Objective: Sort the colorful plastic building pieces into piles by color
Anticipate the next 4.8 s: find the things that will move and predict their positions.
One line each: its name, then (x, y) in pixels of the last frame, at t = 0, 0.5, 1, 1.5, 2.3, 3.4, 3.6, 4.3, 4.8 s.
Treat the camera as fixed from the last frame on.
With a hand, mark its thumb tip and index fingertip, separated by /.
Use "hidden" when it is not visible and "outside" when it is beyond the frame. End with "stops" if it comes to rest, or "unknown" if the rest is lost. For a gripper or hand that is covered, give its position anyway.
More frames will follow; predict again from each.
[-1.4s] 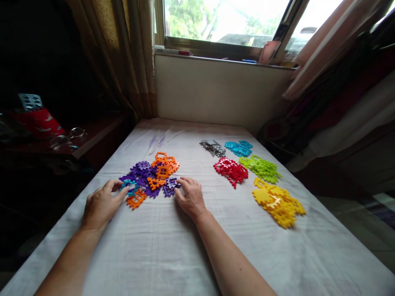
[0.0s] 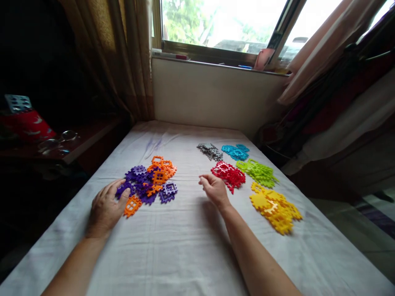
purple square frame piece: (168, 192) (170, 190) (197, 186) (199, 185) hidden hidden hidden hidden hidden
purple lattice square piece: hidden hidden (168, 196) (175, 191) (199, 187) stops
solid purple square piece: hidden hidden hidden hidden hidden (175, 199) (200, 193) (211, 196) (211, 196)
orange window square piece: (132, 206) (132, 206) (132, 206) (132, 206) (132, 206) (132, 206) (132, 206) (132, 206) (146, 206)
left hand: (127, 190)/(126, 182) (120, 185)/(121, 179) (116, 185)/(115, 180) (123, 185)/(123, 180) (126, 189)/(126, 181) (144, 196)/(142, 191) (143, 194)/(141, 188) (182, 195)/(180, 191) (152, 202)/(147, 193)
right hand: (201, 177)/(197, 178) (168, 194)/(169, 183) (189, 192)/(192, 182) (177, 196)/(177, 196) (198, 192)/(200, 182) (180, 191)/(177, 191) (206, 187)/(203, 187) (219, 186)/(216, 184) (219, 185)/(216, 183)

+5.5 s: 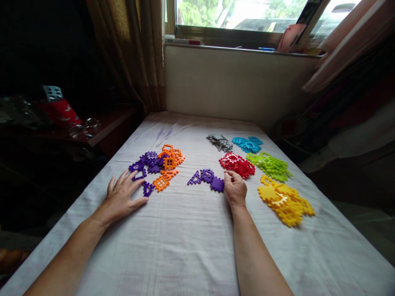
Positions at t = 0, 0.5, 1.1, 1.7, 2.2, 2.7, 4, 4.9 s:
purple triangle piece: (148, 189) (148, 179) (207, 178) (210, 185) stops
solid purple square piece: hidden hidden hidden hidden (166, 163) (188, 163) (210, 181) hidden
left hand: (146, 196)/(144, 182) (147, 184)/(144, 170) (201, 184)/(202, 171) (172, 180)/(172, 176) (165, 169)/(161, 161) (184, 164)/(184, 164) (209, 189)/(210, 175) (151, 165)/(145, 160)

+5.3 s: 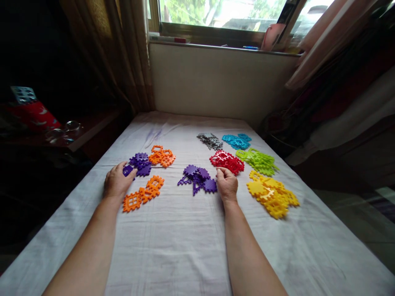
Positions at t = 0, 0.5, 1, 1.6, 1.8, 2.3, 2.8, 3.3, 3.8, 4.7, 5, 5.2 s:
purple openwork piece: (128, 170) (166, 173) (184, 182) (184, 182) (184, 182) hidden hidden hidden hidden hidden hidden hidden
purple square frame piece: (126, 177) (126, 177) (126, 177) (129, 175) (137, 171) (197, 177) hidden hidden hidden hidden hidden hidden
solid purple square piece: hidden hidden hidden hidden hidden hidden hidden hidden hidden hidden (148, 167) (157, 164)
left hand: (134, 169)/(126, 163) (164, 168)/(164, 171) (176, 170)/(178, 166) (134, 179)/(127, 173) (146, 175)/(140, 167) (202, 190)/(200, 175) (144, 166)/(138, 163) (145, 173)/(141, 168) (151, 169)/(150, 168) (164, 167)/(162, 164) (149, 171)/(142, 165) (161, 170)/(155, 162)

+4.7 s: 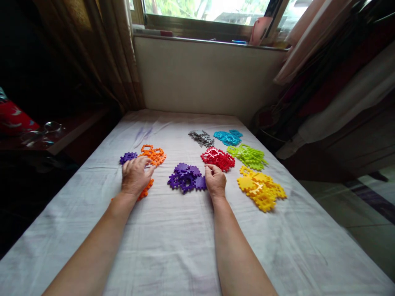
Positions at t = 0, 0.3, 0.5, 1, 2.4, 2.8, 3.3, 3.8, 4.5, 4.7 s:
solid purple square piece: hidden (138, 168) (147, 164) (195, 171) stops
purple openwork piece: hidden hidden hidden hidden (130, 163) (137, 168) (180, 189) stops
solid purple square piece: hidden hidden hidden hidden hidden hidden (126, 165) (128, 164) (179, 177) (185, 179)
left hand: (154, 167)/(152, 164) (139, 171)/(132, 166) (151, 170)/(145, 162) (199, 190)/(199, 177) (133, 170)/(128, 163) (133, 166)/(132, 166) (178, 187)/(180, 185) (134, 167)/(127, 157) (175, 171)/(176, 170) (183, 173)/(183, 172)
right hand: (207, 167)/(204, 167) (207, 167)/(204, 167) (208, 167)/(205, 166) (216, 162)/(212, 163) (215, 163)/(210, 163) stops

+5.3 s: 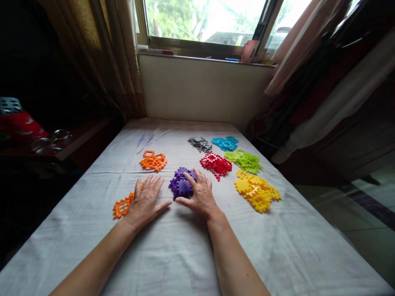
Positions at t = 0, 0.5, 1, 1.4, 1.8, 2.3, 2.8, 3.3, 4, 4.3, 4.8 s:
pile of purple pieces: (183, 183) (183, 182) (183, 180) (184, 174) (180, 159) (174, 144) stops
pile of orange pieces: (153, 161) (153, 161) (154, 161) (149, 166) (145, 174) (145, 175) (144, 175) (147, 182) (150, 192) (144, 190) (144, 190)
orange openwork piece: hidden hidden hidden hidden hidden hidden hidden hidden (172, 185) (172, 185) (193, 174)
left hand: (169, 201)/(164, 180) (154, 188)/(155, 179) (167, 168)/(165, 155) (161, 167)/(160, 159) (158, 169)/(157, 160) (158, 170)/(158, 161) (160, 170)/(157, 161) (156, 175)/(159, 169) (148, 184)/(149, 175) (114, 165)/(121, 166) (101, 165)/(111, 163)
right hand: (177, 200)/(183, 174) (174, 195)/(178, 175) (172, 195)/(178, 175) (171, 183)/(177, 166) (168, 163)/(174, 151) (167, 147)/(173, 137) (179, 153)/(183, 144) (166, 167)/(163, 159) (180, 181)/(178, 178) (170, 193)/(172, 181) (192, 178)/(195, 171)

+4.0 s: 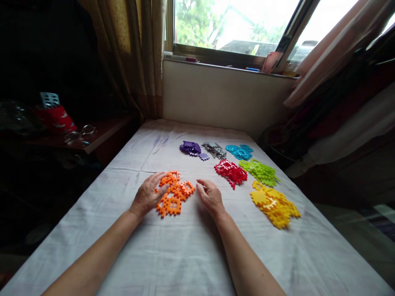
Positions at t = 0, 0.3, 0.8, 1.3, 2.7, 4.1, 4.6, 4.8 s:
orange openwork piece: (187, 188) (187, 188) (208, 179) (206, 178) (206, 178) hidden hidden hidden
orange window square piece: (173, 206) (173, 206) (173, 206) (173, 206) (173, 206) (207, 186) (211, 182) (211, 182)
left hand: (167, 185)/(167, 175) (135, 162)/(141, 164) (124, 162)/(132, 160) stops
right hand: (196, 185)/(193, 182) (186, 195)/(188, 184) (207, 183)/(210, 176) (194, 190)/(193, 184) (197, 190)/(196, 187) (205, 192)/(209, 185) (180, 198)/(184, 188) (177, 196)/(180, 188)

